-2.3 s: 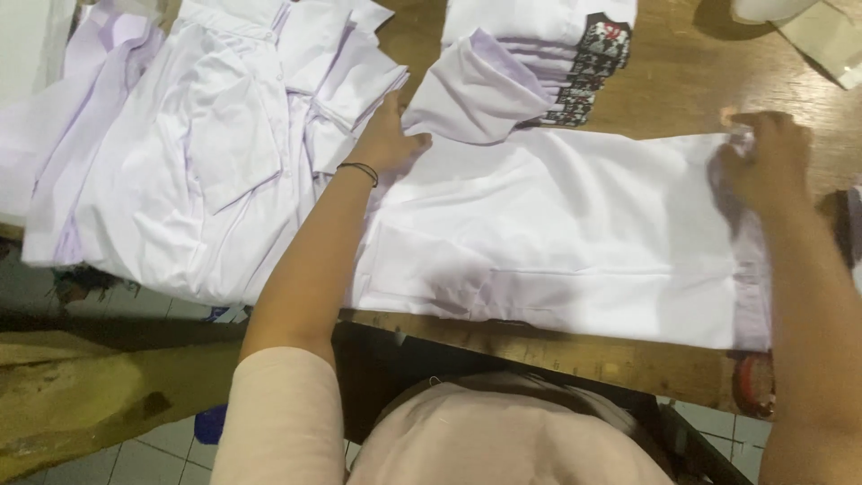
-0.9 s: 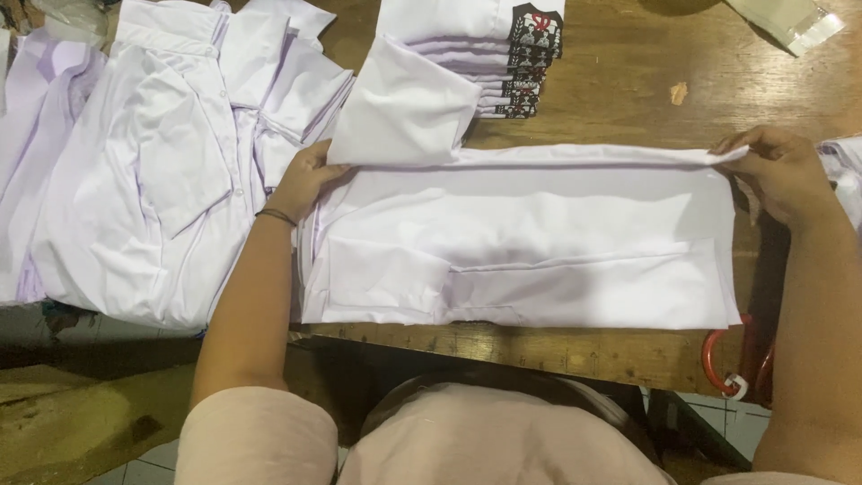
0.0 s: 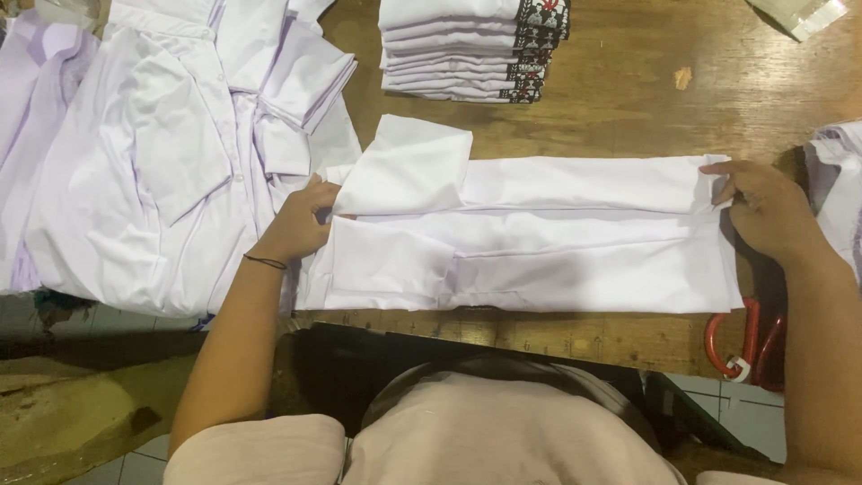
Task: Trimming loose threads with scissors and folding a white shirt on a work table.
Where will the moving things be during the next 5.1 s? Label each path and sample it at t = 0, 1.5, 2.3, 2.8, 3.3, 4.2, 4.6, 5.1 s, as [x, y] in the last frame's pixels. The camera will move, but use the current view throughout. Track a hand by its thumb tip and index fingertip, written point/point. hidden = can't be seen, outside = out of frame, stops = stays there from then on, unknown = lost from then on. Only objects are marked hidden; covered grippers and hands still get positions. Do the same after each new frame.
white shirt: [519, 236] [516, 245] [523, 245] [525, 244] [527, 244] [532, 243] [528, 250] [536, 245]
left hand: [355, 217]/[363, 203] [361, 269]/[361, 257] [364, 272]/[365, 264] [357, 269]/[367, 272] [353, 253]/[360, 253] [342, 232]/[338, 247] [377, 244]/[392, 223] [417, 235]/[406, 197]
right hand: [749, 208]/[724, 209] [462, 274]/[468, 240] [460, 263]/[454, 231] [465, 279]/[450, 271] [463, 266]/[437, 247] [464, 203]/[472, 180] [443, 215]/[448, 206] [457, 243]/[475, 197]

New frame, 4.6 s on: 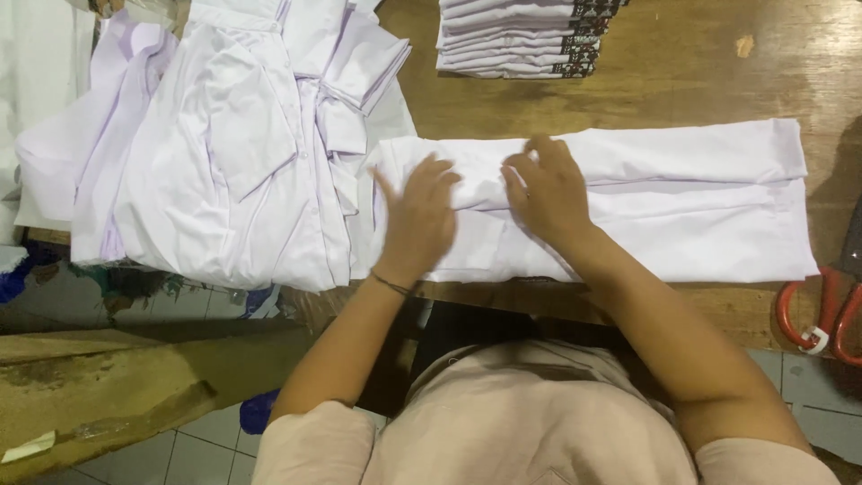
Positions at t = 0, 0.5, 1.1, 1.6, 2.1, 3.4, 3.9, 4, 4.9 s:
white shirt: [593, 205] [597, 205] [585, 207] [577, 211] [594, 213] [536, 213] [549, 214] [546, 216] [503, 219]
left hand: [442, 201]/[456, 180] [476, 198]/[465, 162] [482, 198]/[469, 164] [675, 240]/[680, 184] [703, 229]/[708, 192] [641, 142]/[625, 142] [716, 203]/[720, 168] [715, 217]/[716, 175] [604, 191]/[609, 177]
right hand: [504, 174]/[509, 167] [517, 204]/[533, 162] [758, 176]/[793, 139] [781, 165]/[805, 183] [816, 149]/[814, 143] [718, 282]/[700, 255] [684, 291]/[683, 254] [681, 290]/[685, 257] [606, 190]/[607, 161]

